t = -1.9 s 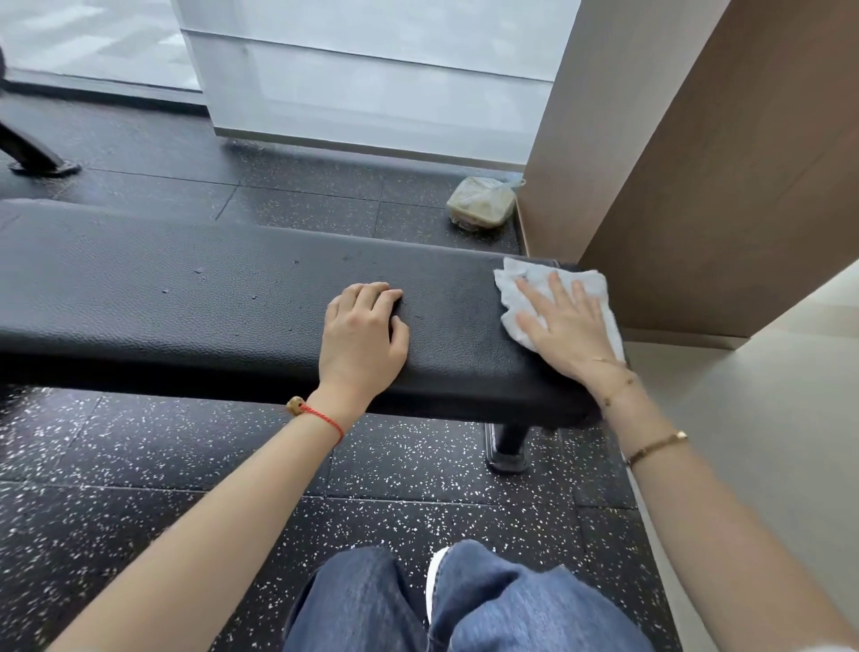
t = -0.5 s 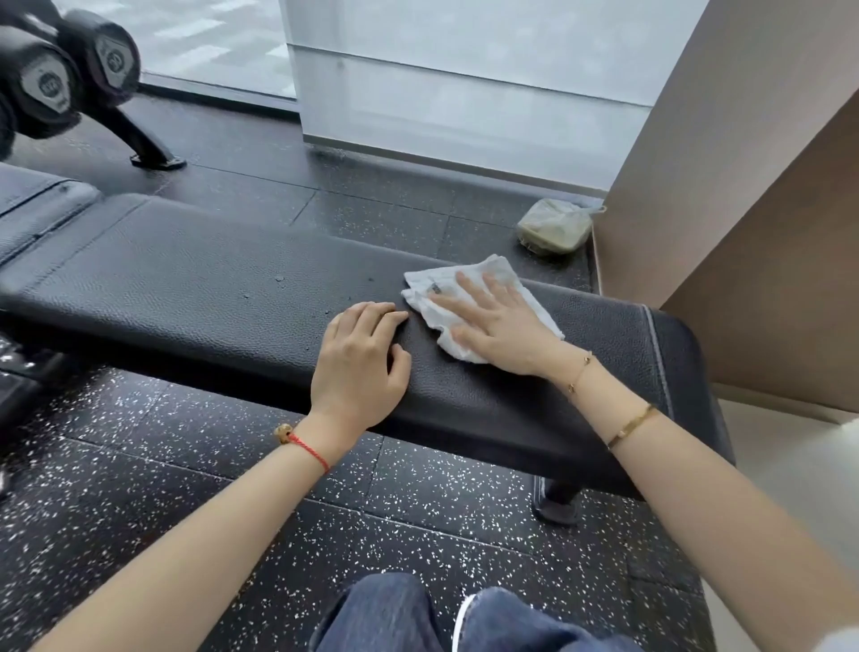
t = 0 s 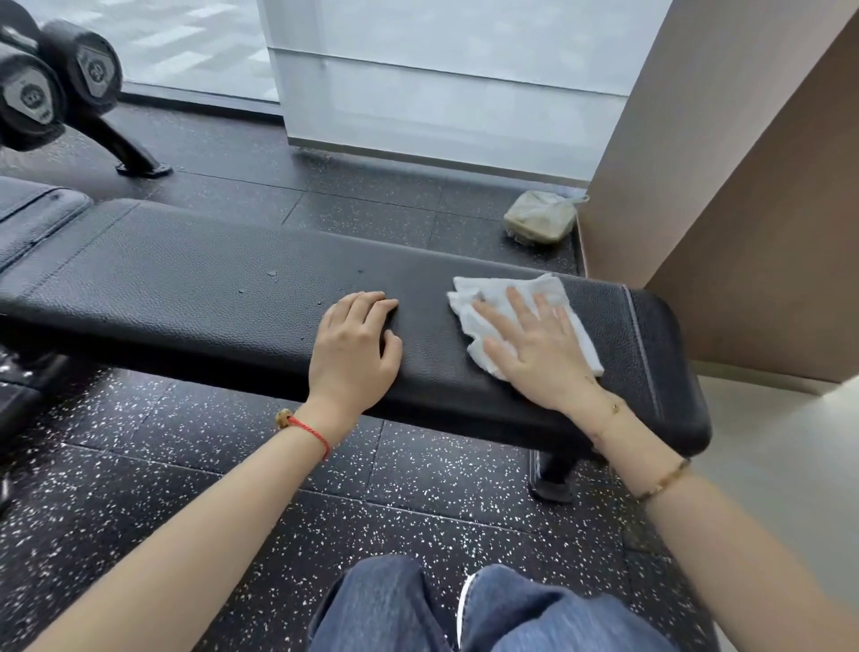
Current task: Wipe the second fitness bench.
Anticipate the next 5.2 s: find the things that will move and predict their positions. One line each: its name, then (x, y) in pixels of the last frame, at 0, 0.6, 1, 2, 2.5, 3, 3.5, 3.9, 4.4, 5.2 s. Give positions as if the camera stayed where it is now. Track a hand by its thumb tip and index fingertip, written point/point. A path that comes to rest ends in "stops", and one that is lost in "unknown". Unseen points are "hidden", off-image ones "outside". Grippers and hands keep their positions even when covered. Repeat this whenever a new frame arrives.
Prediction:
white cleaning cloth: (523, 324) (581, 329) (601, 374) (549, 309) (417, 268) (325, 254) (309, 247) (365, 254) (318, 316) (368, 312)
left hand: (385, 332)/(386, 306) (388, 332)/(387, 307) (386, 332)/(386, 307) (416, 337)/(413, 310) (291, 286)/(286, 256) (198, 297)/(188, 265) (196, 292)/(188, 272) (196, 296)/(187, 269) (199, 298)/(187, 266) (221, 288)/(219, 265)
right hand: (490, 334)/(483, 295) (538, 325)/(539, 289) (563, 377)/(560, 333) (507, 313)/(501, 277) (381, 284)/(371, 250) (287, 273)/(274, 240) (270, 263)/(261, 232) (331, 268)/(322, 236) (283, 349)/(263, 306) (339, 340)/(316, 300)

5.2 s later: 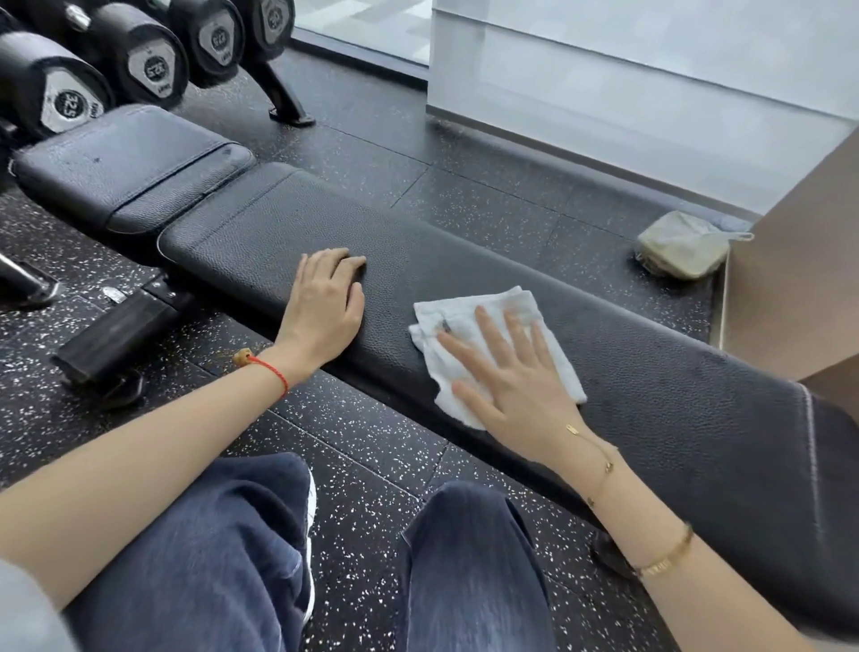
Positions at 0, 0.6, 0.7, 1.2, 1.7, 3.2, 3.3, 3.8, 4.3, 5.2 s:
white cleaning cloth: (495, 355) (531, 305) (536, 296) (656, 360) (728, 410) (795, 521) (805, 466) (747, 445) (777, 493) (634, 378)
left hand: (354, 284)/(356, 259) (356, 290)/(356, 261) (356, 290)/(356, 261) (451, 318)/(458, 284) (536, 349)/(543, 316) (539, 359)/(542, 323) (538, 358)/(543, 323) (539, 359)/(544, 322) (540, 360)/(544, 323) (507, 334)/(511, 308)
right hand: (459, 376)/(445, 327) (496, 311)/(494, 271) (496, 293)/(501, 257) (612, 349)/(620, 311) (682, 400)/(688, 356) (739, 510)/(739, 452) (753, 448)/(760, 401) (701, 439)/(707, 390) (726, 486)/(725, 428) (583, 377)/(588, 330)

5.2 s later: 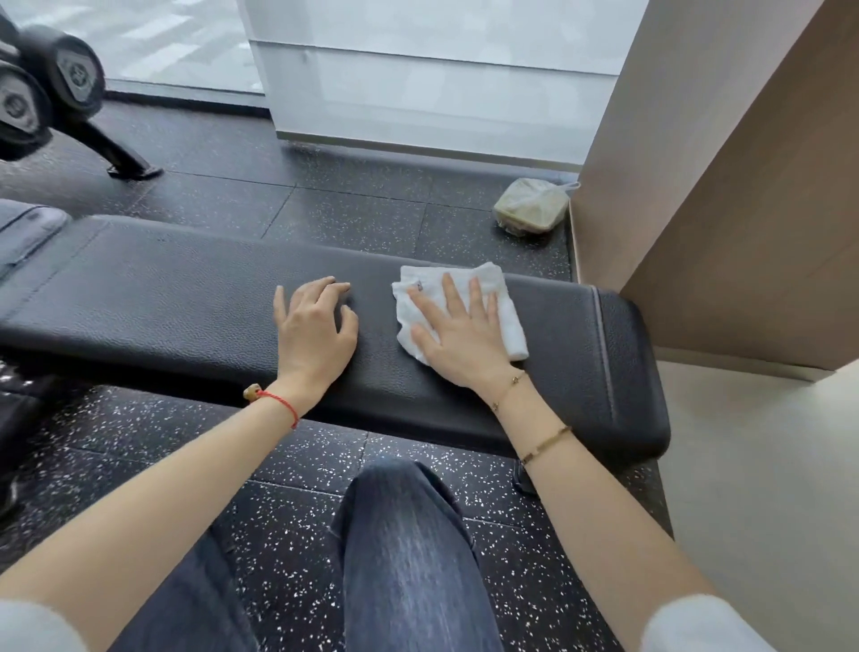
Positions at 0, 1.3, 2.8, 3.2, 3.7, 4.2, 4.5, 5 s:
white cleaning cloth: (458, 313) (244, 317) (259, 270) (273, 256) (336, 276) (312, 304) (315, 311) (393, 292)
left hand: (344, 308)/(343, 285) (139, 291)/(146, 267) (140, 289)/(144, 261) (139, 289)/(143, 261) (140, 289)/(145, 263) (140, 290)/(142, 263) (165, 291)/(168, 266) (204, 304)/(211, 276)
right hand: (416, 325)/(413, 286) (214, 331)/(213, 290) (219, 280)/(224, 246) (240, 264)/(240, 233) (305, 284)/(307, 249) (281, 311)/(284, 271) (273, 312)/(285, 274) (355, 291)/(368, 257)

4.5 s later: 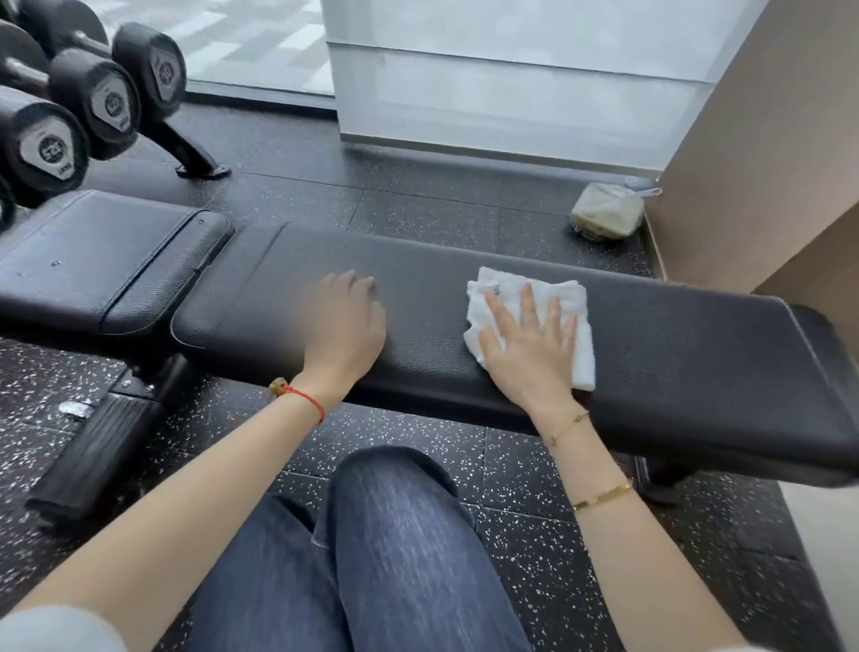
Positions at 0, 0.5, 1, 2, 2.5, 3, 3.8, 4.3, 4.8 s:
white cleaning cloth: (530, 327) (594, 307) (409, 265) (323, 292) (310, 287) (346, 330) (369, 252) (349, 244) (338, 246)
left hand: (373, 304)/(366, 278) (412, 317)/(407, 289) (330, 306)/(331, 283) (210, 301)/(210, 274) (211, 303)/(209, 271) (216, 296)/(209, 273) stops
right hand: (487, 327)/(491, 288) (553, 305)/(557, 271) (376, 281)/(365, 246) (305, 314)/(278, 282) (283, 309)/(266, 279) (315, 357)/(303, 314) (334, 264)/(331, 232) (314, 256)/(307, 225) (305, 260)/(297, 230)

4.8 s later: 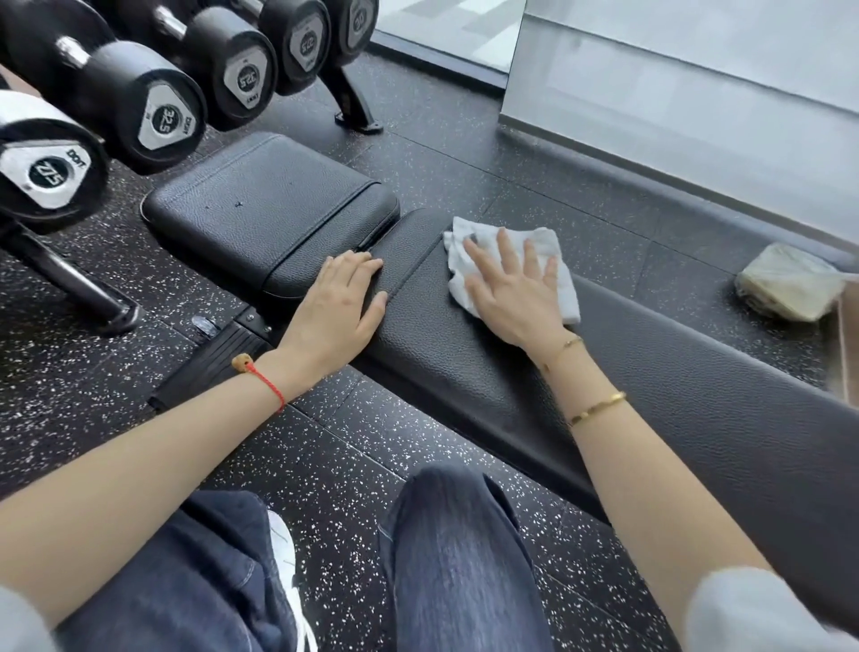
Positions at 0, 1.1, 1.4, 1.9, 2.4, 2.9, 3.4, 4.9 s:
white cleaning cloth: (510, 270) (422, 267) (325, 240) (272, 191) (232, 167) (268, 163) (340, 179) (417, 249)
left hand: (379, 295)/(374, 262) (290, 261)/(285, 224) (233, 258)/(218, 220) (198, 243)/(188, 207) (176, 251)/(168, 213) (177, 235)/(175, 214) (228, 202)/(220, 181) (297, 242)/(275, 212)
right hand: (472, 276)/(470, 239) (386, 287)/(374, 244) (283, 267)/(266, 224) (233, 210)/(220, 174) (191, 182)/(178, 154) (227, 175)/(220, 144) (302, 184)/(301, 154) (369, 258)/(388, 219)

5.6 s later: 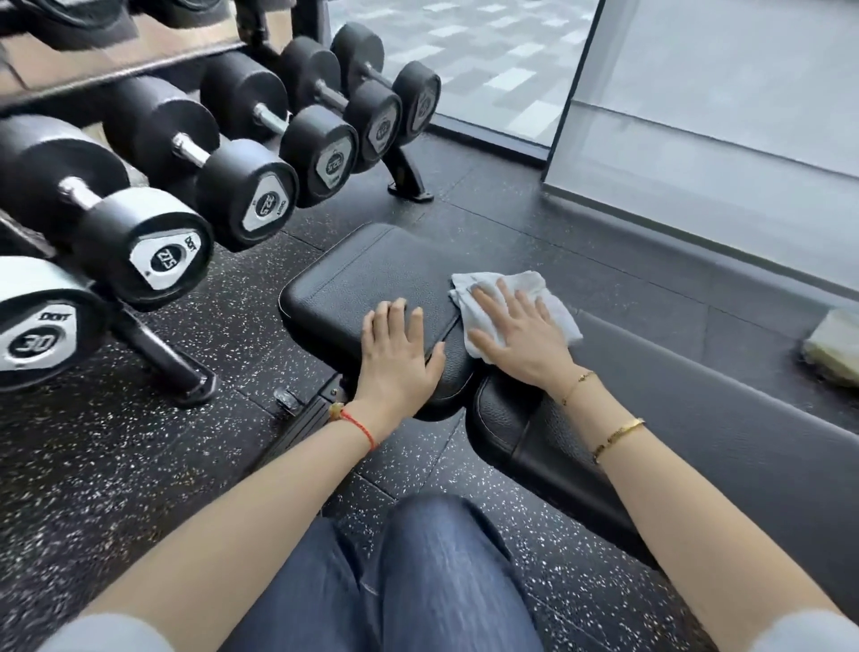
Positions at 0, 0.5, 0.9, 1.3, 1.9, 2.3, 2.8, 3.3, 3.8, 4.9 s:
white cleaning cloth: (513, 313) (479, 283) (426, 301) (361, 289) (387, 272) (406, 281) (449, 301) (466, 283) (395, 239) (542, 306)
left hand: (437, 342)/(410, 318) (439, 344)/(414, 308) (330, 298)/(322, 265) (296, 299)/(288, 275) (301, 299)/(287, 267) (316, 300)/(309, 265) (346, 308)/(339, 273) (350, 308)/(339, 274) (351, 307)/(336, 269) (474, 328)/(471, 291)
right hand: (472, 327)/(476, 285) (458, 291)/(444, 266) (407, 316)/(384, 290) (339, 310)/(315, 280) (370, 289)/(350, 265) (384, 299)/(369, 267) (421, 314)/(409, 278) (437, 290)/(428, 260) (371, 242)/(360, 220) (518, 315)/(512, 284)

